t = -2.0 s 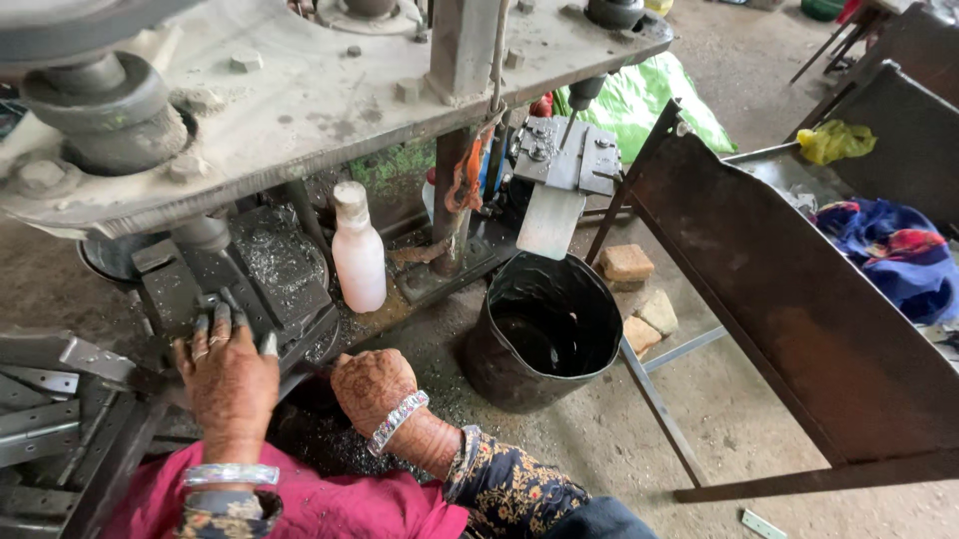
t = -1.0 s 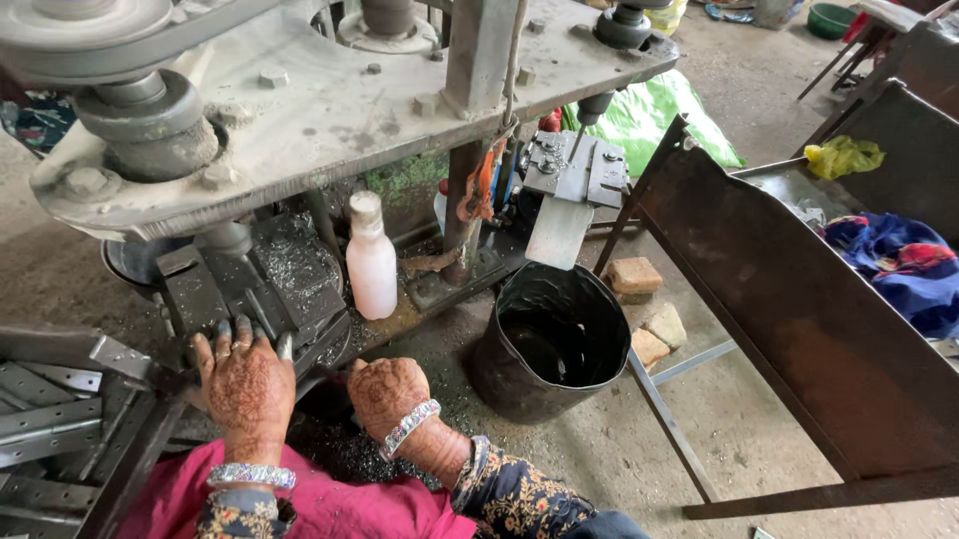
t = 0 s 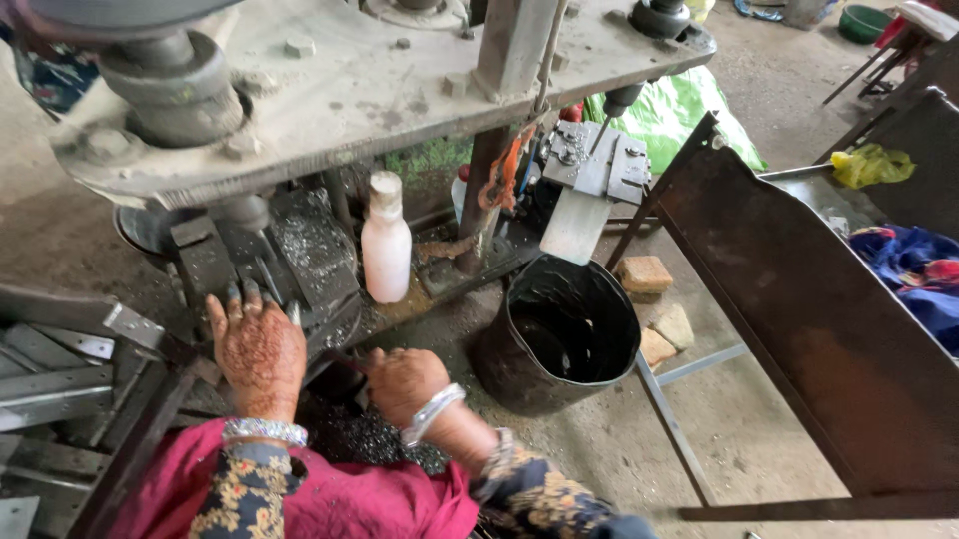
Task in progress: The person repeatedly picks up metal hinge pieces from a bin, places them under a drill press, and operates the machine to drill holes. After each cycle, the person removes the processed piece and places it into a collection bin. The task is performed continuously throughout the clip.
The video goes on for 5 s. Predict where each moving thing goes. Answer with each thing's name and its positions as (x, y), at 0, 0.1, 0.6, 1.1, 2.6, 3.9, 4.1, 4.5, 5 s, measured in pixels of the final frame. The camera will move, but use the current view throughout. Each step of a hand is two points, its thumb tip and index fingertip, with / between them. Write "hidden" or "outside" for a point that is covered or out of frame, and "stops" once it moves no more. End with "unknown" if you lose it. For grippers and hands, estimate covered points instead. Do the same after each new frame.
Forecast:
drill press feed lever: (351, 364) (359, 367) (352, 366) (357, 368) (391, 382) (347, 350) (341, 352) (341, 349) (335, 359)
steel butt hinge: (258, 281) (259, 286) (259, 285) (240, 282) (244, 265) (218, 244) stops
steel butt hinge: hidden hidden hidden hidden hidden outside outside (58, 393) (251, 315)
left hand: (298, 309)/(268, 302) (297, 310)/(263, 304) (295, 309)/(263, 304) (293, 306)/(276, 311) (277, 292)/(268, 294) (51, 395)/(21, 374) (63, 391)/(47, 379) (62, 401)/(57, 378) (288, 330)/(277, 308)
right hand: (376, 381)/(382, 350) (380, 393)/(391, 373) (379, 378)/(389, 364) (389, 377)/(386, 353) (395, 397)/(417, 389) (340, 315)/(359, 294) (337, 322)/(359, 303) (346, 330)/(367, 319) (350, 355)/(343, 316)

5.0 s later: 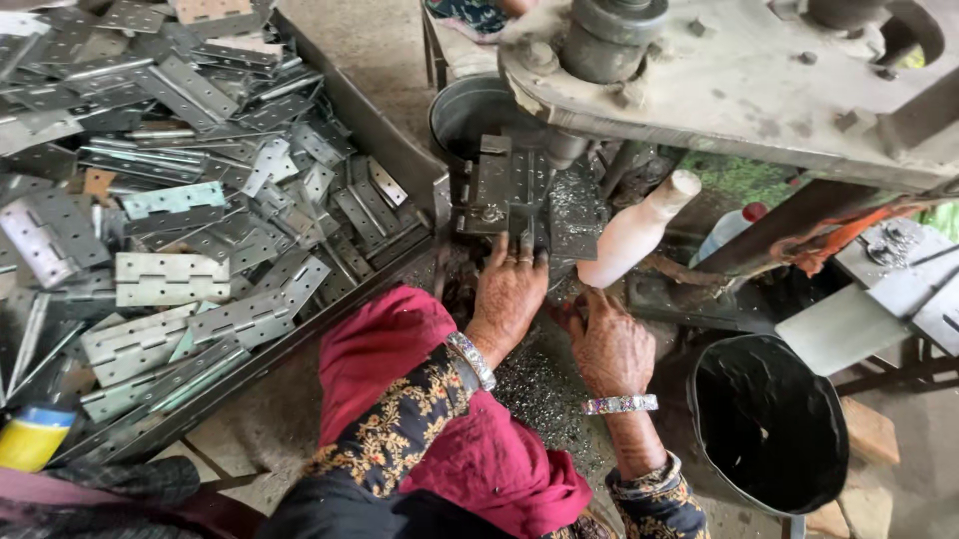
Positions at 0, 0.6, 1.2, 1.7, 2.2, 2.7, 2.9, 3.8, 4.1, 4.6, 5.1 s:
drill press feed lever: (557, 313) (561, 341) (561, 331) (566, 356) (565, 366) (583, 314) (580, 311) (570, 305) (561, 313) (563, 347) (563, 371)
steel butt hinge: (521, 237) (530, 207) (534, 195) (533, 183) (523, 174) (521, 281) (543, 224) (531, 226) (526, 223) (536, 208) (531, 206)
left hand: (535, 265)/(539, 242) (546, 242)/(533, 222) (536, 232)/(529, 219) (537, 216)/(531, 197) (528, 198)/(527, 187) (534, 298)/(529, 276) (545, 239)/(539, 218) (534, 261)/(522, 238) (540, 261)/(525, 238) (543, 249)/(524, 222) (538, 240)/(530, 210)
right hand: (571, 319)/(586, 283) (562, 364)/(581, 365) (568, 355)/(591, 355) (563, 359)/(580, 353) (555, 372)/(579, 362) (585, 321)/(605, 303) (578, 325)/(596, 309) (577, 318)/(595, 306) (572, 325)/(590, 313) (570, 358)/(590, 360) (550, 379)/(575, 368)

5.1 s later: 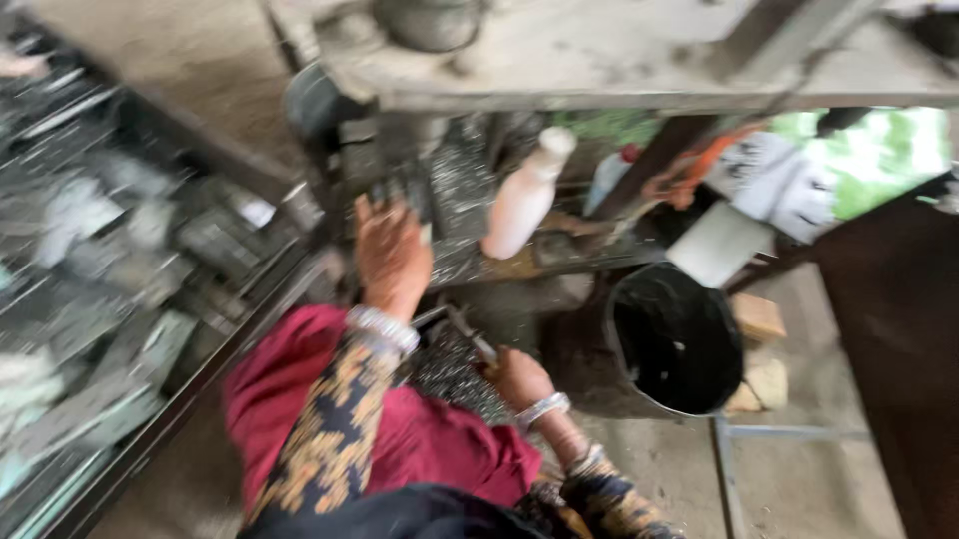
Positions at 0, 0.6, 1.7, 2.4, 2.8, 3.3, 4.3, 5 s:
drill press feed lever: (482, 349) (471, 343) (478, 310) (462, 287) (459, 291) (460, 292) (468, 304) (479, 340)
steel butt hinge: (402, 195) (384, 192) (395, 173) (392, 154) (392, 154) (392, 154) (392, 154) hidden
steel butt hinge: hidden hidden hidden (250, 225) (190, 219) (357, 206) (405, 206) (392, 197)
left hand: (420, 228)/(404, 198) (406, 219)/(390, 208) (401, 224)/(385, 200) (256, 226)/(212, 208) (209, 243)/(201, 221) (327, 223)/(333, 218) (420, 225)/(403, 214) (406, 221)/(395, 199)
right hand: (471, 361)/(494, 342) (466, 366)/(492, 350) (497, 328)/(514, 297) (482, 276)/(490, 271) (478, 286)/(490, 283) (477, 298)/(488, 288) (486, 330)/(503, 313) (479, 345)/(501, 343)

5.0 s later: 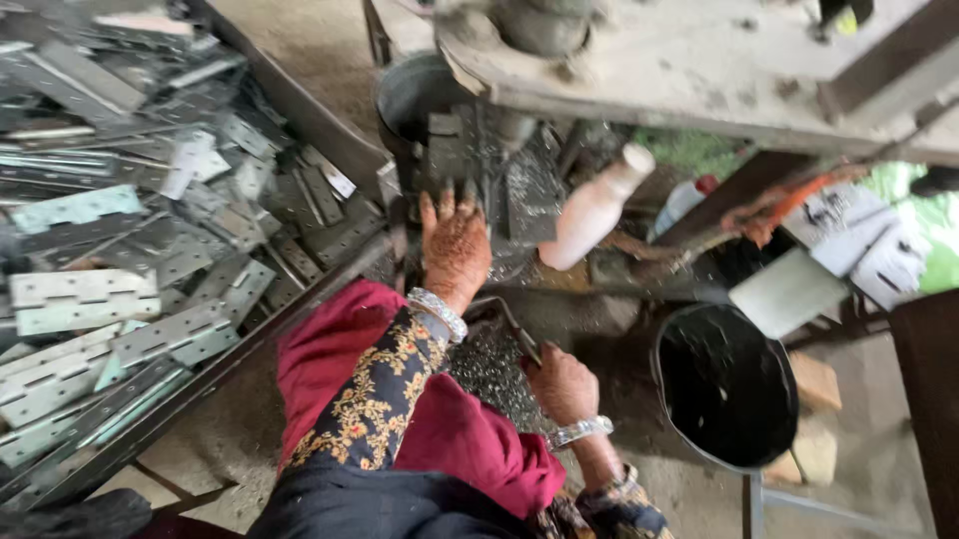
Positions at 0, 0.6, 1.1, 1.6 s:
drill press feed lever: (527, 346) (528, 351) (520, 348) (532, 303)
steel butt hinge: (470, 192) (475, 170) (474, 163) (458, 256)
left hand: (480, 217)/(473, 194) (482, 204)/(474, 189) (480, 187)/(476, 173) (482, 270)/(474, 246)
right hand: (527, 350)/(549, 353) (525, 348)/(546, 356) (514, 370)/(532, 367) (539, 307)/(558, 296)

